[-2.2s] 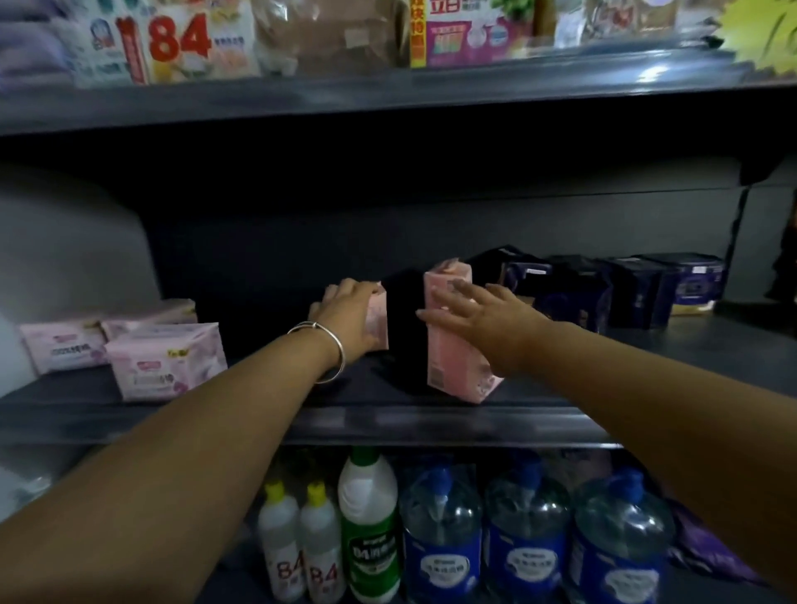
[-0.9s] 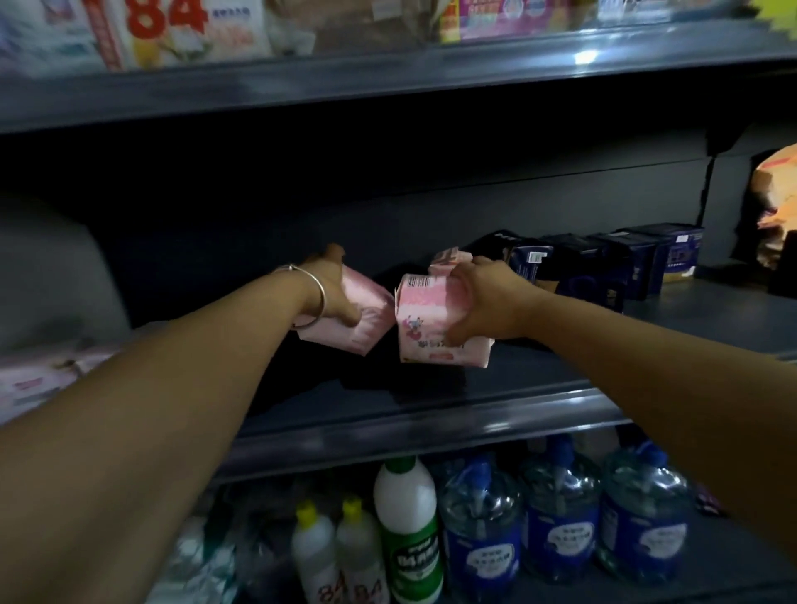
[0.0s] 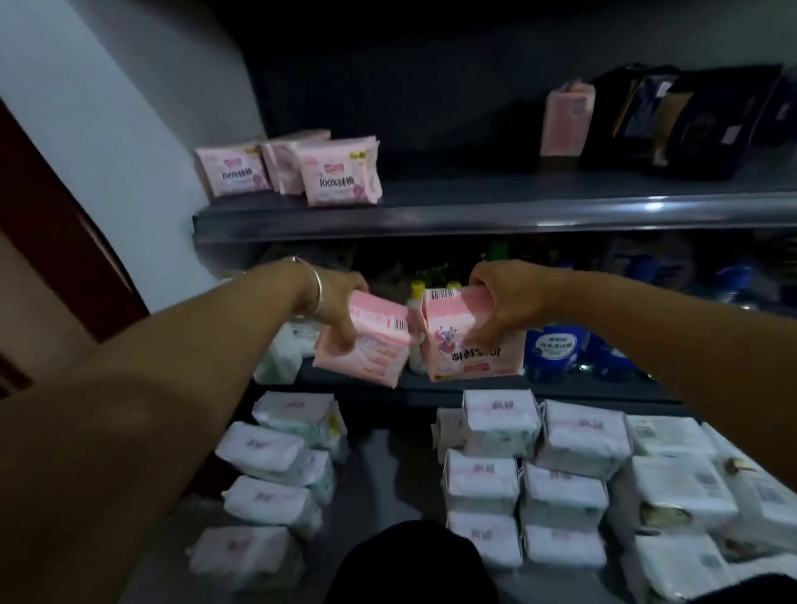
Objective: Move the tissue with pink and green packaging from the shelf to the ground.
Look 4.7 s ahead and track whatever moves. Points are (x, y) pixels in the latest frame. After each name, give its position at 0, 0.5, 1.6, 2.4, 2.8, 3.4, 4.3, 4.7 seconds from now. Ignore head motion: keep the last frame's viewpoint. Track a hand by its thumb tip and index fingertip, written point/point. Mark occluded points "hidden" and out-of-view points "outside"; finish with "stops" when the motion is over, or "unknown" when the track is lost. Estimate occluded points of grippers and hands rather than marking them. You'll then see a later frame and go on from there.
pink tissue pack: (365, 340) (378, 434) (385, 466) stops
pink tissue pack with cartoon print: (471, 334) (421, 376) (382, 430) stops
pale pink cotton tissue pack: (340, 172) (340, 172) (340, 172) (340, 172) (333, 166) (365, 143) (397, 222) (413, 355)
pale pink cotton tissue pack: (291, 161) (291, 161) (291, 161) (291, 161) (291, 161) (311, 165) (303, 237) (342, 408)
left hand: (347, 351)/(365, 302) (362, 455)/(369, 409) (334, 445)/(340, 430) (347, 256)/(342, 256) (286, 148)/(294, 140) (322, 164)/(286, 129) (304, 262)/(288, 208) (334, 431)/(336, 375)
right hand: (468, 343)/(469, 296) (406, 388)/(421, 342) (375, 444)/(384, 399) (376, 237)/(382, 226) (330, 178)/(346, 114) (367, 161)/(376, 115) (401, 242)/(400, 187) (405, 366)/(424, 314)

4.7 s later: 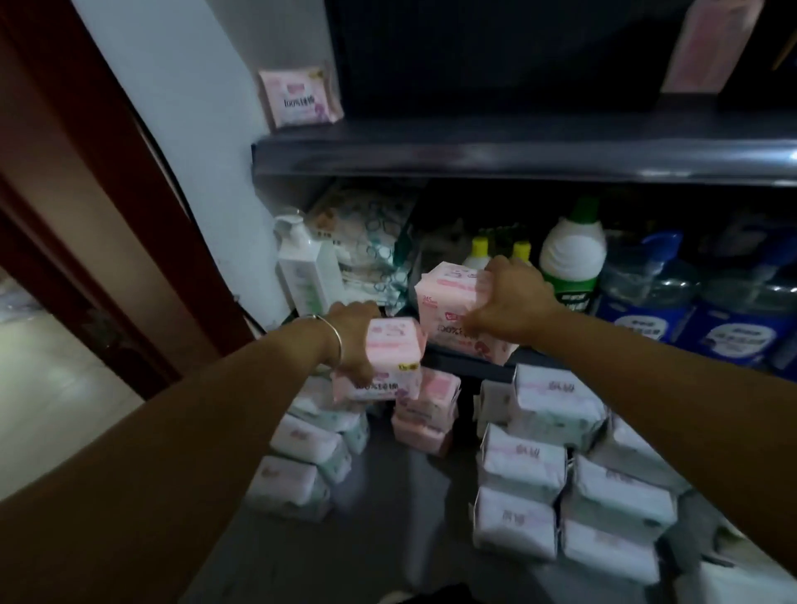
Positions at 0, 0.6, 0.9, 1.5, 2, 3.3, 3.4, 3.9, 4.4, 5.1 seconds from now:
pale pink cotton tissue pack: (464, 311) (430, 361) (421, 383) (410, 431) (418, 434) stops
pale pink cotton tissue pack: (380, 360) (416, 455) (420, 462) (415, 476) stops
pale pink cotton tissue pack: (300, 97) (300, 97) (300, 97) (300, 97) (300, 97) (307, 88) (313, 85) (569, 55) (588, 67) outside
pink tissue pack: (710, 46) (710, 46) (710, 46) (710, 46) (710, 46) (710, 46) (710, 46) (710, 46) (713, 26) outside
left hand: (369, 382)/(378, 325) (400, 470)/(406, 413) (399, 475)/(395, 428) (361, 418)/(370, 399) (373, 231)/(388, 226) (340, 106)/(329, 65) (341, 95)/(333, 58) (588, 69)/(596, 0) (605, 88)/(626, 30) (587, 57)/outside
right hand: (455, 324)/(484, 269) (429, 381)/(452, 332) (421, 400)/(438, 352) (405, 445)/(418, 397) (431, 235)/(436, 219) (468, 93)/(477, 70) (492, 87)/(502, 63) (663, 48)/outside (671, 35)/outside outside

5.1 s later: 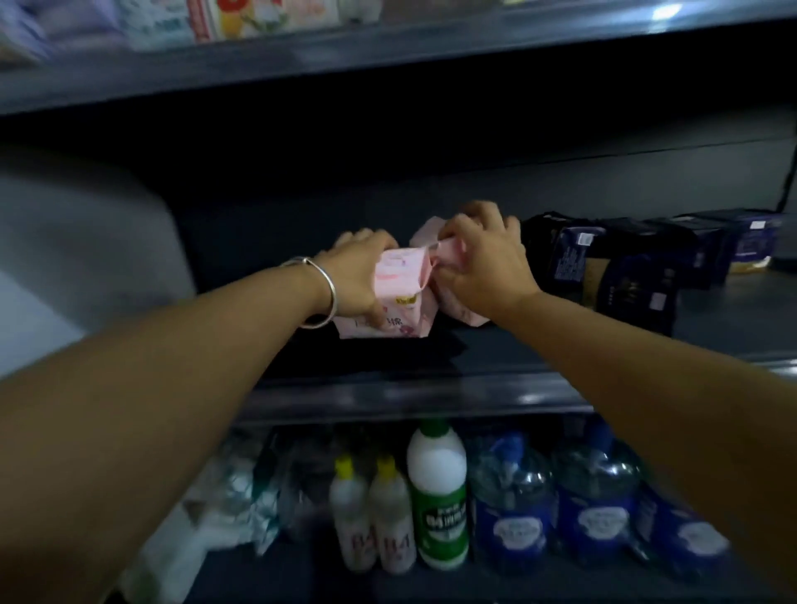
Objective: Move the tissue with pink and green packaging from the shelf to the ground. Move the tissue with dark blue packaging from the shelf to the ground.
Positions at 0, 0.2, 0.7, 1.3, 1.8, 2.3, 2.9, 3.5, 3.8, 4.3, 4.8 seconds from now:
pale pink cotton tissue pack: (387, 295) (362, 374) outside outside outside hidden hidden hidden hidden hidden hidden
pink tissue pack: (453, 273) (456, 330) outside outside outside hidden hidden hidden hidden hidden hidden
dark blue tissue pack: (631, 293) (631, 293) (631, 293) (631, 293) (631, 293) (631, 293) (631, 293) (629, 280) (611, 279) (742, 261) (762, 257)
left hand: (387, 326)/(398, 252) (360, 399)/(378, 300) outside outside outside (615, 593)/(581, 482) (702, 404)/(644, 327) (607, 282)/(597, 225) (598, 272)/(590, 224) (650, 265)/(635, 221) (677, 263)/(668, 221)
right hand: (438, 261)/(443, 232) (426, 306)/(427, 262) outside/(315, 527) outside/(279, 578) outside/(324, 602) (688, 571)/(636, 495) (763, 388)/(732, 335) (656, 304)/(693, 219) (637, 288)/(665, 221) (765, 249)/(784, 187) (776, 234)/(795, 185)

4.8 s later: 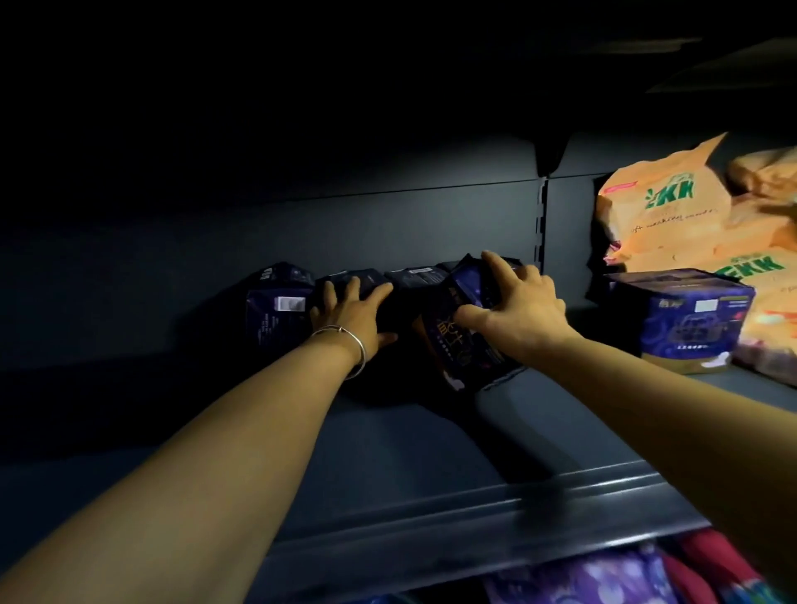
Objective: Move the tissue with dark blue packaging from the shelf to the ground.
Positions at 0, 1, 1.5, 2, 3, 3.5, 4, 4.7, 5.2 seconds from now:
dark blue tissue pack: (473, 326) (480, 329) (505, 314) outside outside outside outside stops
dark blue tissue pack: (352, 309) (356, 311) (349, 289) (497, 425) outside outside outside stops
dark blue tissue pack: (682, 320) (682, 320) (682, 320) (682, 320) (682, 320) (682, 320) (682, 320) (682, 320) (660, 327)
left hand: (395, 332)/(389, 278) (396, 306)/(372, 283) (379, 323)/(337, 242) (487, 480)/(454, 252) outside outside outside (603, 360)/(587, 299) (575, 332)/(562, 281)
right hand: (454, 306)/(483, 241) (458, 314)/(486, 250) (479, 311)/(520, 225) (714, 547)/(760, 349) outside outside outside (634, 353)/(663, 289) (651, 332)/(602, 268)

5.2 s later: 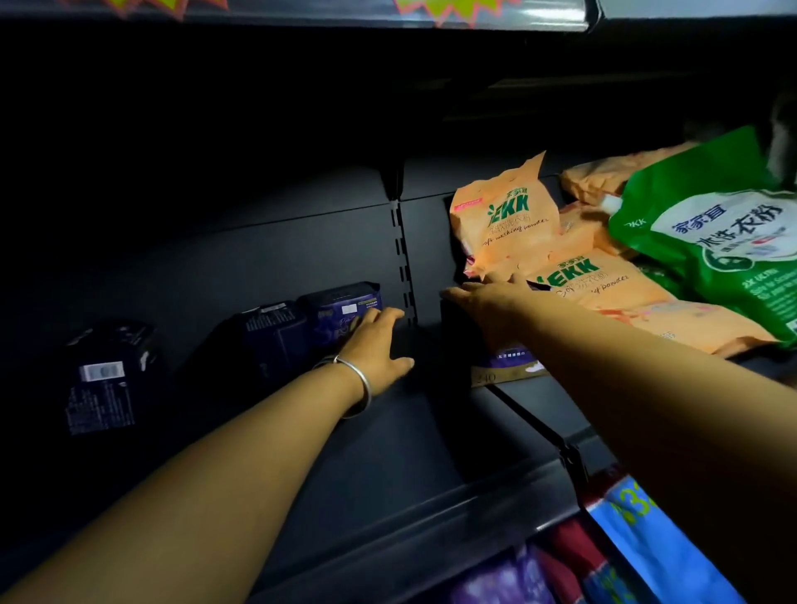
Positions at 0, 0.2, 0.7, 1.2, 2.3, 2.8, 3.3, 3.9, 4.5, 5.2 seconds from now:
dark blue tissue pack: (496, 339) (494, 339) (484, 349) (392, 371) (350, 346) outside hidden outside outside outside
dark blue tissue pack: (274, 341) (274, 341) (274, 341) (271, 343) (248, 333) (230, 455) outside outside outside outside
left hand: (414, 358)/(403, 306) (408, 353)/(396, 304) (404, 351)/(391, 307) (306, 364)/(306, 302) (262, 360)/(197, 290) (254, 532)/(187, 388) outside outside outside (107, 482)/(93, 415)
right hand: (486, 346)/(441, 288) (469, 340)/(443, 301) (459, 351)/(432, 292) (344, 361)/(365, 323) (322, 366)/(337, 273) outside/(350, 393) outside outside outside (209, 498)/(226, 450)

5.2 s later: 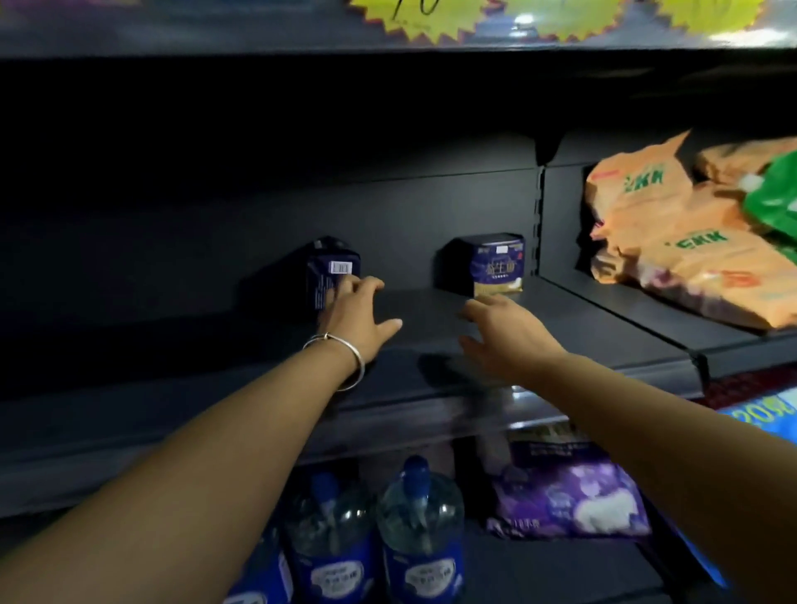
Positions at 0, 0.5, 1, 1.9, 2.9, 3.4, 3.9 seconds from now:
dark blue tissue pack: (334, 271) (334, 271) (360, 263) (415, 269) (418, 278) (437, 261) (592, 423)
dark blue tissue pack: (493, 265) (493, 265) (496, 258) (485, 277) (482, 282) (509, 266) (716, 441)
left hand: (397, 318)/(380, 281) (376, 283)/(348, 230) (382, 266)/(355, 243) (427, 279)/(394, 243) (426, 288)/(394, 252) (449, 268)/(408, 232) (612, 444)/(525, 349)
right hand: (462, 334)/(462, 314) (454, 292)/(465, 258) (457, 272)/(476, 229) (478, 259)/(509, 241) (462, 274)/(493, 250) (499, 256)/(543, 225) (732, 448)/outside

